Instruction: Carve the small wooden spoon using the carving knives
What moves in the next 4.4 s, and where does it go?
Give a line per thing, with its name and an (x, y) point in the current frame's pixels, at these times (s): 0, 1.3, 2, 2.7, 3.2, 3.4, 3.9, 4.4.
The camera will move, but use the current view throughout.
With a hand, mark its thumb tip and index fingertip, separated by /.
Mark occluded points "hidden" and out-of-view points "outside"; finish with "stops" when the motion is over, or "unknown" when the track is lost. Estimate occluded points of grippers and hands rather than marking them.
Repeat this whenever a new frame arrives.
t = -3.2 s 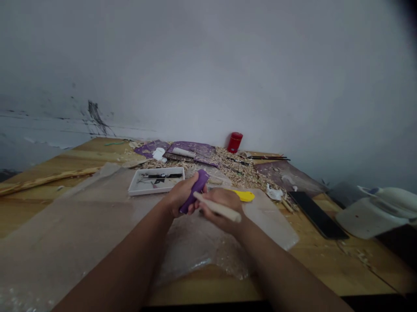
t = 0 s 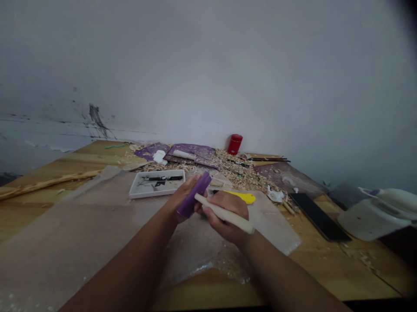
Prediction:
purple sanding block: (194, 195) (206, 186) stops
small wooden spoon: (224, 214) (214, 219) (215, 215) (217, 211) (226, 195) (223, 203) (223, 199) (231, 193)
left hand: (200, 176)/(206, 184) (201, 178)/(205, 190) stops
right hand: (207, 212)/(206, 204) (204, 207)/(203, 203) (205, 208)/(203, 201) (207, 203)/(204, 199) (212, 195)/(212, 192) (211, 195)/(211, 194) (210, 195)/(211, 194) (214, 192)/(213, 189)

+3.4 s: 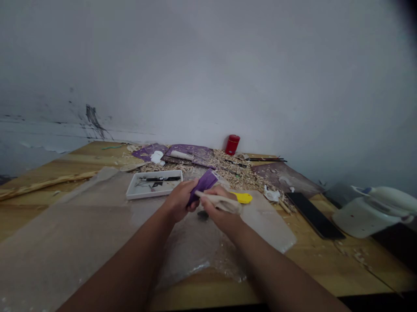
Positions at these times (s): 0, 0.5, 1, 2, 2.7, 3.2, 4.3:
purple sanding block: (201, 186) (201, 185) (201, 187) hidden (199, 187) (200, 185) (188, 175)
small wooden spoon: (219, 202) (219, 198) (227, 192) (219, 202) (217, 199) (226, 180) (218, 177)
right hand: (207, 194)/(208, 194) (206, 194)/(207, 194) (211, 192)/(210, 188) (205, 199)/(202, 197) (206, 196)/(204, 193) (222, 178)/(218, 182) (225, 179)/(223, 173)

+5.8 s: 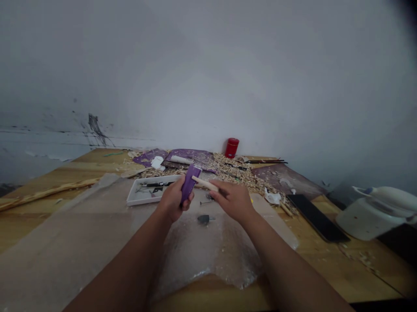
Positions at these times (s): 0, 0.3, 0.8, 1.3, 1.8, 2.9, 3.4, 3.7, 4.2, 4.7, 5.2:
small wooden spoon: (212, 187) (212, 189) (211, 190) (208, 193) (204, 198) (209, 192) (210, 192) (204, 195) (212, 192) (213, 188) (207, 190)
right hand: (211, 195)/(210, 184) (210, 196)/(208, 185) (210, 196)/(208, 185) (208, 199)/(206, 187) (205, 202)/(203, 190) (206, 199)/(207, 189) (209, 199)/(209, 195) (208, 195)/(205, 197) (210, 197)/(209, 193) (212, 196)/(208, 185) (209, 194)/(205, 186)

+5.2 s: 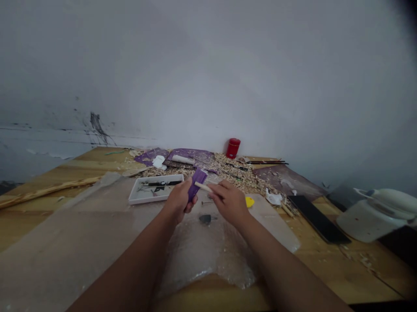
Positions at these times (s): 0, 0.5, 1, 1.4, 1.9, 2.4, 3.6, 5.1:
small wooden spoon: (210, 190) (201, 196) (202, 194) (212, 198) (209, 199) (215, 188) (212, 191) (219, 191)
right hand: (212, 194)/(207, 186) (208, 199)/(204, 190) (206, 203)/(200, 192) (211, 205)/(201, 191) (213, 203)/(202, 190) (215, 197)/(207, 180) (211, 196)/(209, 181) (215, 194)/(215, 191)

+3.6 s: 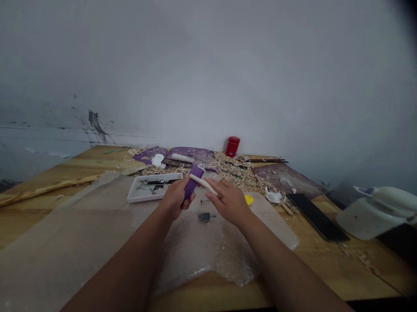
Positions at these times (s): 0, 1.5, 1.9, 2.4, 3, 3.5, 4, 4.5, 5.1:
small wooden spoon: (211, 189) (217, 189) (213, 182) (210, 185) (215, 180) (212, 186) (210, 194) (209, 198) (207, 194)
right hand: (209, 194)/(207, 179) (213, 192)/(214, 189) (213, 189)/(212, 173) (213, 195)/(207, 179) (218, 185)/(216, 172) (212, 194)/(207, 181) (210, 200)/(203, 185) (209, 202)/(199, 188) (208, 200)/(202, 185)

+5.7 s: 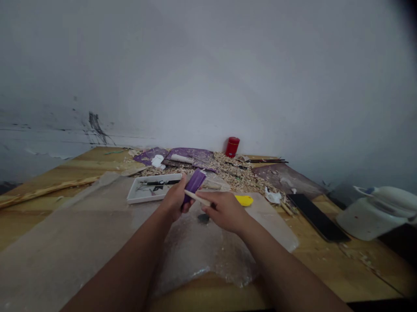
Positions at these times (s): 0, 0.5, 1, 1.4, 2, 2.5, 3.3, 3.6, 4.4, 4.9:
small wooden spoon: (205, 202) (211, 190) (207, 200) (205, 203) (217, 182) (214, 190) (208, 196) (209, 195) (213, 188) (212, 186)
right hand: (207, 204)/(198, 190) (210, 200)/(203, 185) (210, 203)/(200, 189) (209, 206)/(196, 193) (216, 189)/(214, 179) (208, 196)/(211, 192) (207, 200)/(201, 194) (208, 198)/(201, 190) (210, 193)/(204, 185) (212, 190)/(207, 182)

